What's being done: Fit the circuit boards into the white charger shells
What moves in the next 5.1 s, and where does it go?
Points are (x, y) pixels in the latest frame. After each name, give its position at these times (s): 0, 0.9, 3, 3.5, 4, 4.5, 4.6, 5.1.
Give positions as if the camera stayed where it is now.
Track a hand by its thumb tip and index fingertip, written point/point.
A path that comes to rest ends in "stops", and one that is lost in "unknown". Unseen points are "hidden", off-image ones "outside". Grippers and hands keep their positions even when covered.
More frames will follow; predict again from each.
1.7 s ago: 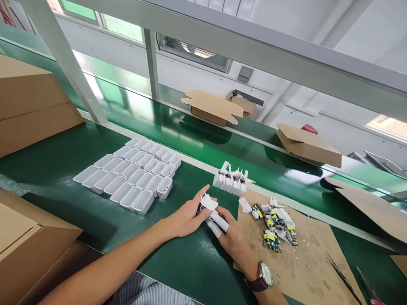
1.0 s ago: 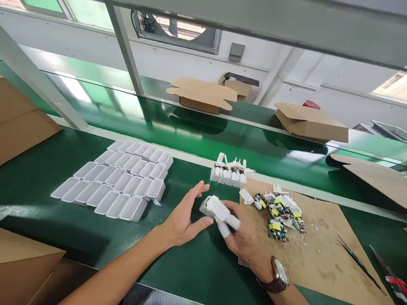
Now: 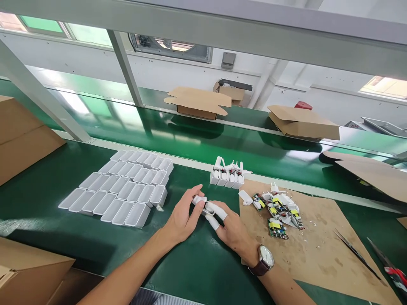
row of white chargers: (227, 176) (227, 176) (226, 153) (197, 145) stops
white charger shell: (158, 195) (158, 195) (158, 195) (160, 196) (178, 195) (196, 195) (197, 195) (199, 198)
circuit board with plug cap: hidden hidden hidden hidden (304, 188) (224, 198) (222, 203) (219, 207)
left hand: (199, 201)/(201, 186) (206, 210)/(200, 185) (222, 159)/(212, 141) (164, 200)/(160, 203) unknown
right hand: (212, 215)/(205, 202) (216, 215)/(207, 206) (238, 158)/(237, 149) (281, 213)/(273, 206) (296, 185)/(296, 170) (214, 204)/(219, 188) (213, 213)/(215, 188) (229, 219)/(217, 198)

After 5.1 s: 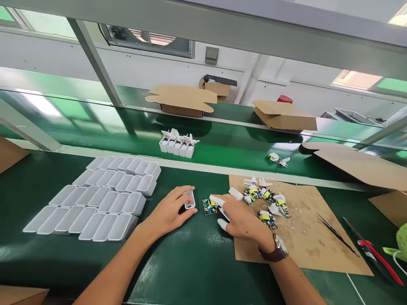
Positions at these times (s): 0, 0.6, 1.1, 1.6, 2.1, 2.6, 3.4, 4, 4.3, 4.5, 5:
white charger shell: (189, 200) (191, 200) (193, 203) (195, 203) (195, 204) (202, 207) (200, 201) (198, 204) (201, 205) (207, 202) (208, 205)
circuit board with plug cap: (211, 207) (210, 201) (206, 207) (205, 205) (205, 205) (204, 205) (198, 200) (200, 204) (204, 204) (211, 201) (213, 204)
circuit board with plug cap: (273, 158) (273, 158) (273, 158) (273, 158) (273, 158) (273, 158) (273, 158) (273, 158) (273, 158) (227, 150) (213, 167)
left hand: (192, 207)/(191, 204) (193, 211)/(192, 180) (196, 209)/(195, 182) (196, 208)/(196, 183) (198, 209)/(197, 183) (200, 216)/(202, 187) (203, 209)/(191, 177) (201, 194)/(204, 181) (229, 167)/(227, 162) (232, 163)/(224, 158) (207, 164)/(205, 158)
right hand: (221, 218)/(207, 198) (220, 207)/(214, 189) (217, 214)/(209, 196) (217, 213)/(208, 196) (218, 213)/(209, 196) (217, 207)/(207, 198) (209, 208)/(199, 199) (208, 210)/(198, 201) (206, 213)/(200, 206) (210, 211)/(205, 206) (209, 210)/(203, 203)

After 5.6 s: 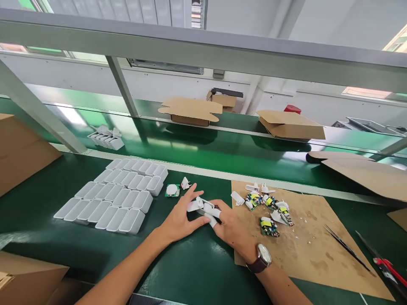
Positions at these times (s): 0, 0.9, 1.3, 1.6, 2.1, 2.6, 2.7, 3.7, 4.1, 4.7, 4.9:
white charger shell: (205, 208) (204, 209) (206, 211) (204, 207) (220, 186) stops
circuit board with plug cap: (204, 205) hidden hidden hidden (220, 183) stops
circuit board with plug cap: (172, 191) (172, 191) (172, 191) (172, 191) (172, 191) (172, 191) (172, 191) (192, 203) (201, 208) (205, 210) (209, 203)
white charger shell: (155, 185) (155, 185) (155, 185) (155, 185) (155, 185) hidden hidden hidden (179, 205) (189, 199) (186, 196)
left hand: (204, 217)/(194, 185) (205, 220)/(198, 189) (208, 221)/(200, 193) (204, 215)/(198, 190) (220, 194)/(218, 173) (171, 188)/(171, 179) (156, 190)/(159, 189) unknown
right hand: (212, 217)/(201, 209) (210, 208)/(205, 200) (210, 207)/(200, 208) (212, 206)/(203, 201) (242, 193)/(235, 183) (230, 201)/(225, 189) (222, 206)/(215, 194) unknown

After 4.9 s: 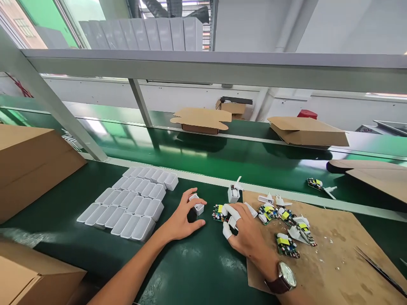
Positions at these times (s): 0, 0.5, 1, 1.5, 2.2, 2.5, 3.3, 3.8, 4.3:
circuit board with plug cap: (220, 213) (215, 214) (215, 215) (215, 216) (215, 215) (213, 222) (210, 215) stops
white charger shell: (196, 204) (205, 213) (206, 215) (206, 215) (206, 216) (211, 223) (210, 217) stops
circuit board with plug cap: (315, 184) (315, 184) (315, 184) (315, 184) (315, 184) (315, 184) (315, 184) (315, 184) (241, 172)
left hand: (198, 217)/(203, 203) (203, 220)/(207, 197) (202, 221)/(208, 197) (203, 222)/(207, 197) (205, 223)/(210, 197) (212, 232)/(213, 201) (211, 224)/(201, 191) (209, 221)/(208, 199) (205, 217)/(210, 202)
right hand: (232, 220)/(223, 208) (228, 225)/(219, 207) (226, 226)/(218, 207) (226, 226)/(219, 206) (225, 225)/(219, 205) (218, 231)/(216, 212) (217, 224)/(207, 213) (219, 225)/(209, 214) (247, 178)/(241, 172)

